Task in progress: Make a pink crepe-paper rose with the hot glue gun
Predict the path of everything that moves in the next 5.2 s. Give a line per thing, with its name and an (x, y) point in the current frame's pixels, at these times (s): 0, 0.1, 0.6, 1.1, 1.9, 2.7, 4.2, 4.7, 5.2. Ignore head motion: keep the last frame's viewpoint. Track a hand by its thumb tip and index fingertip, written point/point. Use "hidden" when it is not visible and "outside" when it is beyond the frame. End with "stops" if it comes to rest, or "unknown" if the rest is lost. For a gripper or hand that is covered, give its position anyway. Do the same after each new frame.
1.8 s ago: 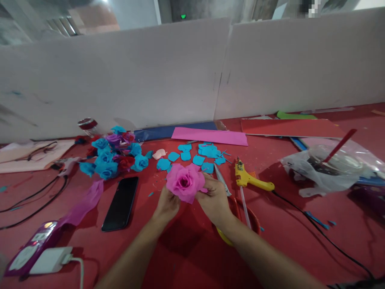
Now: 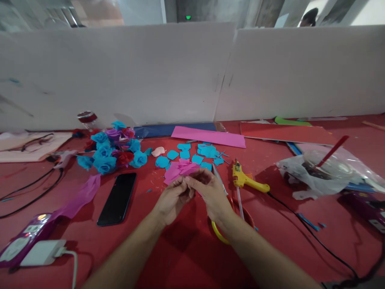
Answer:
pink crepe-paper rose: (182, 171) (182, 171) (191, 171) (184, 178) (188, 182) (189, 180) (163, 156) (170, 161) (183, 164)
yellow hot glue gun: (241, 177) (241, 177) (241, 177) (241, 177) (241, 177) (241, 177) (239, 175) (256, 168) (215, 185)
left hand: (190, 180)/(189, 187) (190, 181)/(189, 188) (184, 184)/(184, 178) (186, 190)/(184, 186) (183, 190)/(188, 186) (188, 190)/(188, 189) (164, 165)/(167, 169) (171, 169)/(171, 182) (181, 175)/(183, 182)
right hand: (190, 177)/(194, 173) (188, 180)/(190, 177) (192, 180)/(193, 171) (189, 185)/(190, 182) (188, 189)/(190, 181) (193, 187)/(192, 178) (252, 186)/(245, 177) (250, 174)/(248, 173) (207, 194)/(209, 193)

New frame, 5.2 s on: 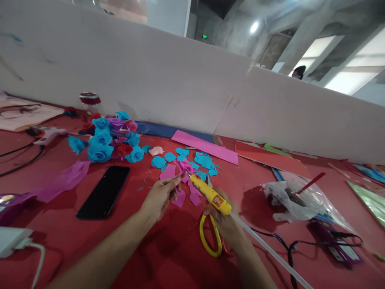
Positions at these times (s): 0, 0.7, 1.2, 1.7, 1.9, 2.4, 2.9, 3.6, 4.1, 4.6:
pink crepe-paper rose: (185, 169) (189, 170) (190, 170) (190, 169) (189, 169) (184, 167) (177, 161) (176, 161) (176, 160) (179, 162)
yellow hot glue gun: (212, 195) (208, 196) (210, 197) (209, 196) (209, 196) (214, 194) (232, 182) (234, 181) (231, 182) (229, 182)
left hand: (182, 179)/(181, 187) (186, 182)/(186, 184) (186, 183)/(186, 185) (186, 182)/(186, 184) (186, 181)/(186, 185) (181, 178)/(180, 181) (176, 176)/(175, 174) (174, 176)/(176, 171) (174, 176)/(176, 173) (180, 180)/(178, 176)
right hand: (204, 202)/(206, 201) (206, 202)/(207, 205) (205, 204)/(208, 204) (204, 202)/(207, 206) (204, 200)/(208, 204) (206, 200)/(209, 204) (236, 190)/(222, 181) (231, 203)/(224, 184) (225, 202)/(219, 193) unknown

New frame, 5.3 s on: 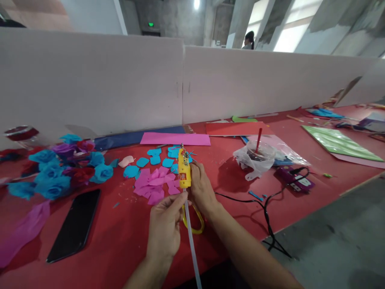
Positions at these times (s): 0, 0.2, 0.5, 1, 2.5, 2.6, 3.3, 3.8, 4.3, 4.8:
pink crepe-paper rose: (148, 182) (149, 183) (149, 183) (150, 164) (153, 171) stops
yellow hot glue gun: (184, 169) (184, 169) (184, 168) (199, 162) (181, 178) (181, 177) (182, 177) (182, 178) stops
left hand: (186, 193)/(185, 201) (186, 192)/(185, 197) (188, 192)/(186, 198) (153, 174)/(155, 180) (156, 179)/(160, 183) (156, 179)/(160, 183) (156, 180)/(159, 183) stops
right hand: (189, 181)/(185, 167) (189, 181)/(184, 166) (187, 181)/(184, 166) (192, 168)/(191, 171) (176, 184)/(173, 186) stops

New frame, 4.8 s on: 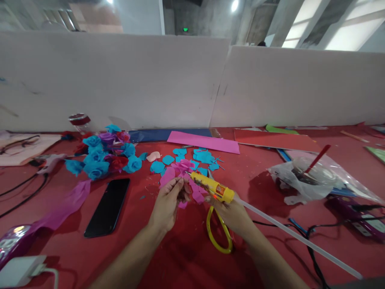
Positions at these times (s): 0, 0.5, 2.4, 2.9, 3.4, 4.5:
pink crepe-paper rose: (183, 170) (185, 170) (174, 178) (174, 181) (206, 157) (172, 174)
yellow hot glue gun: (214, 188) hidden (237, 179) (241, 181) stops
left hand: (185, 180)/(187, 186) (186, 182)/(188, 185) (177, 182)/(171, 185) (182, 188)/(179, 181) unknown

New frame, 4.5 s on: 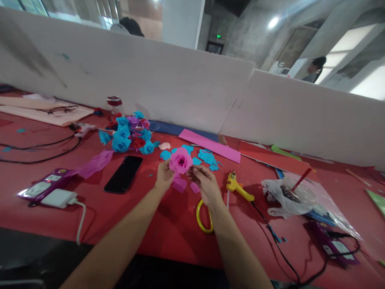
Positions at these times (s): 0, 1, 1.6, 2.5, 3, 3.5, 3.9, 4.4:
pink crepe-paper rose: (180, 161) (184, 167) (188, 169) (190, 166) (194, 166) stops
left hand: (180, 166)/(179, 167) (182, 169)/(182, 168) (185, 172)/(186, 170) (187, 170)/(186, 169) (189, 171)/(190, 168) (186, 162)/(184, 165) (184, 164)/(182, 166) (181, 158)/(183, 165)
right hand: (194, 169)/(192, 168) (197, 169)/(197, 170) (201, 166)/(201, 166) (192, 173)/(192, 169) (194, 171)/(195, 169) (194, 172)/(197, 171) (196, 173)/(195, 171) (199, 175)/(197, 173)

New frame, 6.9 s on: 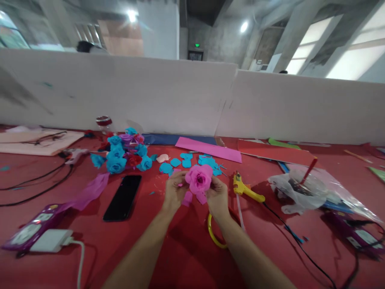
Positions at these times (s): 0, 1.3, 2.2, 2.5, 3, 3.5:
right hand: (200, 185)/(199, 176) (200, 188)/(199, 180) (199, 189)/(197, 187) (198, 190)/(195, 183) (197, 191)/(198, 190) (199, 191)/(197, 188)

